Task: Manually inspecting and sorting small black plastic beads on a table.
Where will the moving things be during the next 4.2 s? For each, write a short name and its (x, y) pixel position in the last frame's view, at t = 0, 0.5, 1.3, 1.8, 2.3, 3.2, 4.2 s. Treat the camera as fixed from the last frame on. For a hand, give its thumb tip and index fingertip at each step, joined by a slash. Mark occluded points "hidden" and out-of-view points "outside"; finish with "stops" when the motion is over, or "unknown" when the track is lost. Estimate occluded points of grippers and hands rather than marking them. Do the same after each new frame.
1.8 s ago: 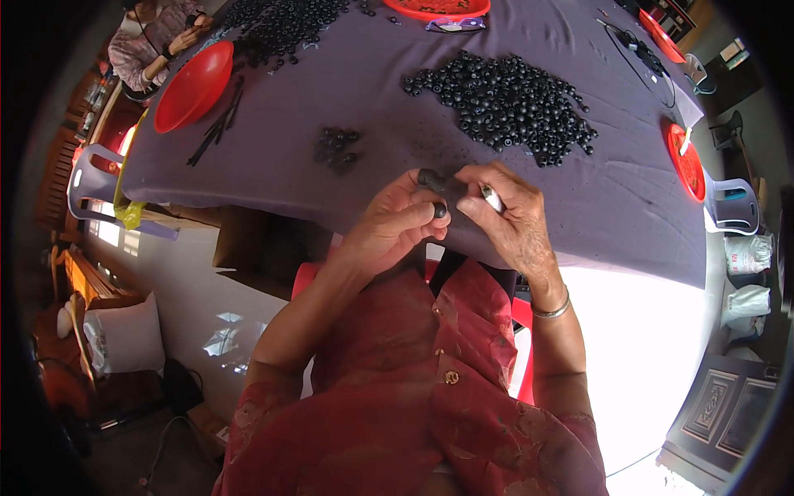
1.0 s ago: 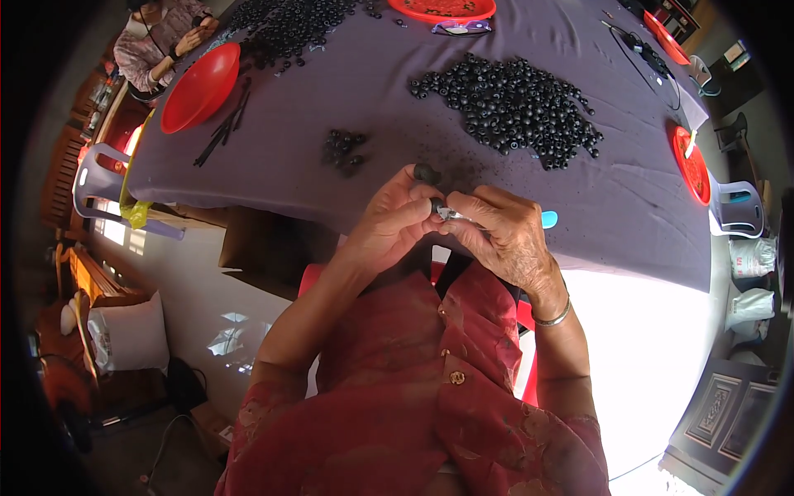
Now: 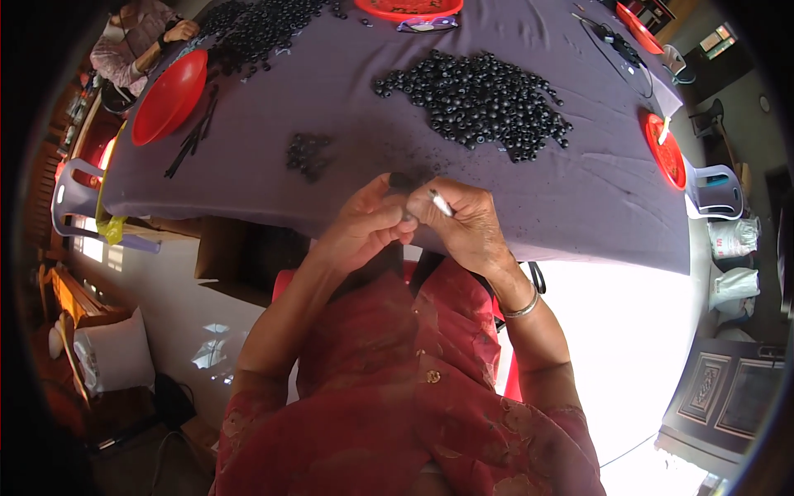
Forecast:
small craft knife with blue handle: (442, 205) (482, 140) (462, 199) (451, 211) (451, 211) (425, 207) (422, 206)
black plastic bead: hidden hidden (422, 197) (417, 209) (413, 212) (401, 196) (400, 198)
left hand: (401, 209)/(408, 182) (334, 159)/(323, 148) (402, 193)/(408, 178) (409, 209)/(415, 184) (404, 208)/(412, 186) (387, 190)/(395, 169) (392, 199)/(399, 172)
right hand: (416, 205)/(418, 209) (469, 149)/(485, 144) (422, 205)/(425, 191) (415, 222)/(418, 196) (408, 227)/(413, 208) (414, 219)/(416, 192) (420, 210)/(420, 188)

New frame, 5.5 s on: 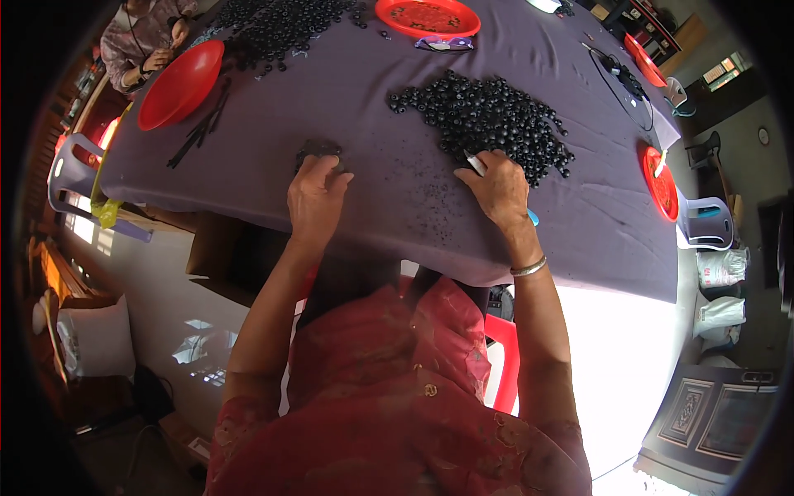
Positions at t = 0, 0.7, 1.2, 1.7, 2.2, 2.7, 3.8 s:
small craft knife with blue handle: (478, 165) (474, 229) (463, 237) (473, 210) (434, 233) (438, 235) (455, 234)
black plastic bead: hidden (432, 220) (427, 230) (423, 230) (414, 218) (414, 222) (421, 233)
left hand: (347, 177)/(338, 162) (420, 219)/(428, 201) (419, 227)/(427, 209) (418, 225)/(420, 209) (402, 213)/(403, 193) (406, 218)/(406, 199) (418, 230)/(416, 213)
right hand: (464, 172)/(479, 167) (428, 232)/(434, 211) (420, 243)/(428, 224) (440, 215)/(437, 211) (421, 240)/(429, 217) (421, 242)/(428, 222) (423, 238)/(419, 227)

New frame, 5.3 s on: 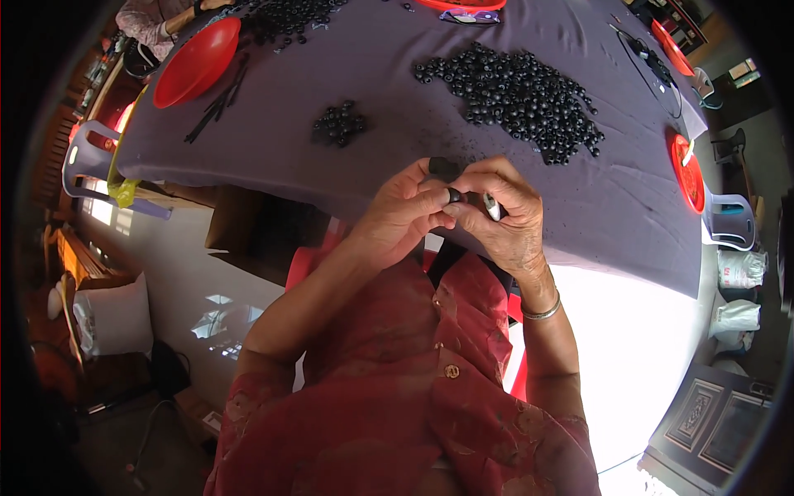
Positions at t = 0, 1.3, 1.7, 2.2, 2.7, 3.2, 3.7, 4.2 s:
small craft knife with blue handle: (493, 207) (465, 203) (458, 200) (490, 207) (510, 148) (480, 114) (485, 109) (507, 183)
black plastic bead: (454, 195) (440, 186) (438, 189) (445, 199) hidden hidden hidden hidden
left hand: (443, 189)/(450, 171) (431, 183)/(429, 161) (429, 190)/(429, 161) (436, 198)/(439, 165) (389, 159)/(381, 149) (357, 132)/(343, 124) (411, 158)/(401, 156) (447, 186)/(457, 162)
right hand: (449, 209)/(456, 187) (450, 203)/(453, 190) (445, 204)/(451, 196) (453, 206)/(458, 181) (493, 154)/(506, 155) (479, 125)/(486, 115) (486, 120)/(489, 112) (459, 195)/(460, 174)

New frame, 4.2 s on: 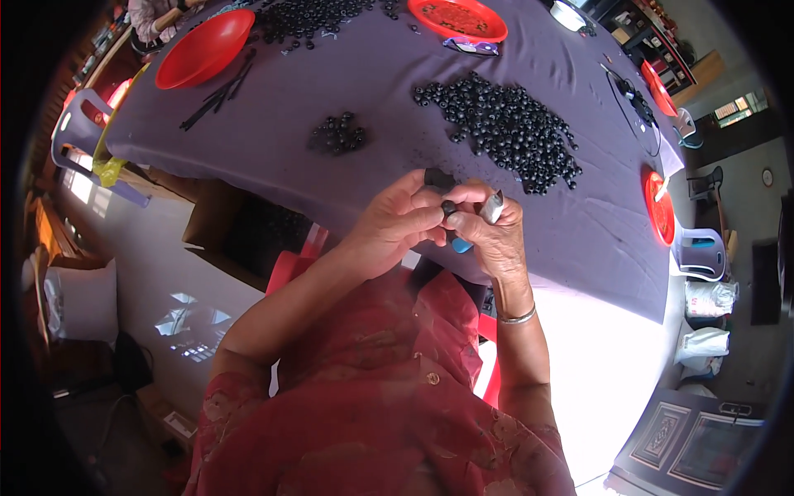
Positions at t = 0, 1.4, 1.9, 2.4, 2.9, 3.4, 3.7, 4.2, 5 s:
small craft knife with blue handle: (493, 208) (476, 219) (475, 196) (444, 214) (438, 211) (456, 226) (459, 205) (454, 139) (490, 201)
black plastic bead: (449, 208) (437, 219) (432, 204) (425, 197) (424, 199) hidden hidden hidden hidden
left hand: (438, 206)/(448, 185) (429, 213)/(437, 199) (425, 197)/(427, 188) (417, 191)/(422, 174) (415, 195)/(421, 180) (426, 213)/(437, 191) (414, 193)/(417, 180) (367, 151)/(354, 138) (419, 176)/(422, 189)
right hand: (447, 216)/(449, 197) (434, 228)/(438, 217) (449, 196)/(442, 194) (433, 219)/(440, 198) (430, 215)/(435, 199) (435, 222)/(440, 201) (442, 198)/(447, 185) (458, 143)/(455, 138) (454, 201)/(455, 184)

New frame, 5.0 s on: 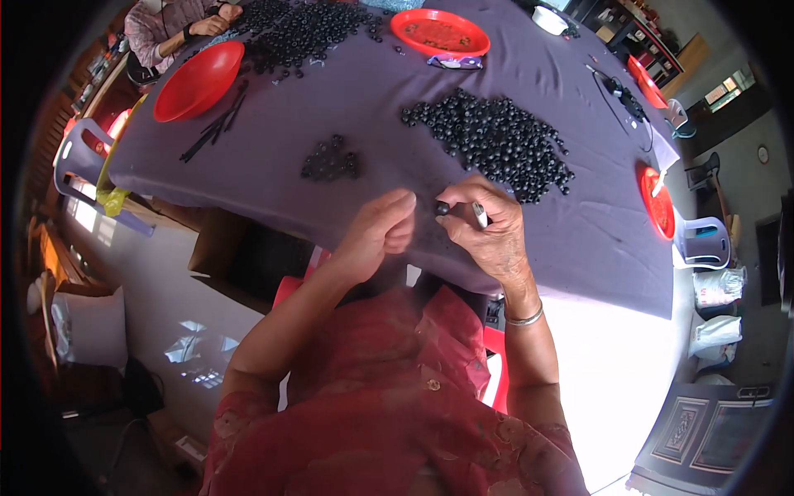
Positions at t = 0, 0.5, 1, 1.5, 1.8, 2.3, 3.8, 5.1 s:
small craft knife with blue handle: (480, 215) (463, 230) (462, 231) (446, 223) (433, 227) (431, 229) (483, 160) (447, 234)
black plastic bead: (442, 208) (429, 228) (427, 229) (414, 210) (413, 213) (412, 214) hidden hidden
left hand: (410, 196)/(413, 208) (422, 222)/(425, 207) (418, 221)/(424, 209) (402, 206)/(406, 198) (402, 205)/(409, 198) (404, 211)/(409, 198) (375, 188)/(366, 180) (418, 225)/(421, 212)
right hand: (445, 217)/(444, 201) (427, 239)/(429, 219) (423, 242)/(428, 228) (434, 228)/(437, 212) (420, 233)/(427, 217) (418, 235)/(425, 217) (467, 167)/(481, 169) (429, 236)/(431, 221)

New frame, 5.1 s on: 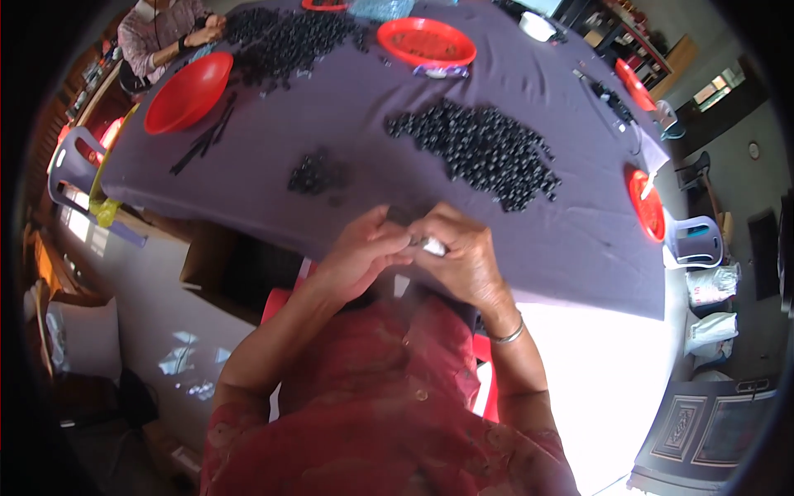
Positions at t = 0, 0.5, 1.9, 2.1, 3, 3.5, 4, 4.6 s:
small craft knife with blue handle: (432, 246) (445, 239) (416, 241) (416, 240) (470, 175) (445, 220) (445, 243) (447, 243)
black plastic bead: hidden (410, 244) (398, 225) (400, 224) hidden hidden hidden hidden
black plastic bead: hidden hidden hidden hidden hidden (414, 222) (413, 240) (411, 241)
left hand: (403, 237)/(406, 223) (405, 238)/(408, 224) (387, 221)/(390, 207) (389, 223)/(393, 210) (332, 189)/(325, 173) (402, 217)/(404, 222) (406, 237)/(408, 224) (400, 237)/(406, 224)
right hand: (414, 247)/(415, 233) (412, 246)/(409, 241) (407, 250)/(414, 226) (407, 247)/(415, 224) (458, 181)/(469, 173) (423, 227)/(424, 214) (409, 253)/(411, 233) (405, 256)/(410, 234)

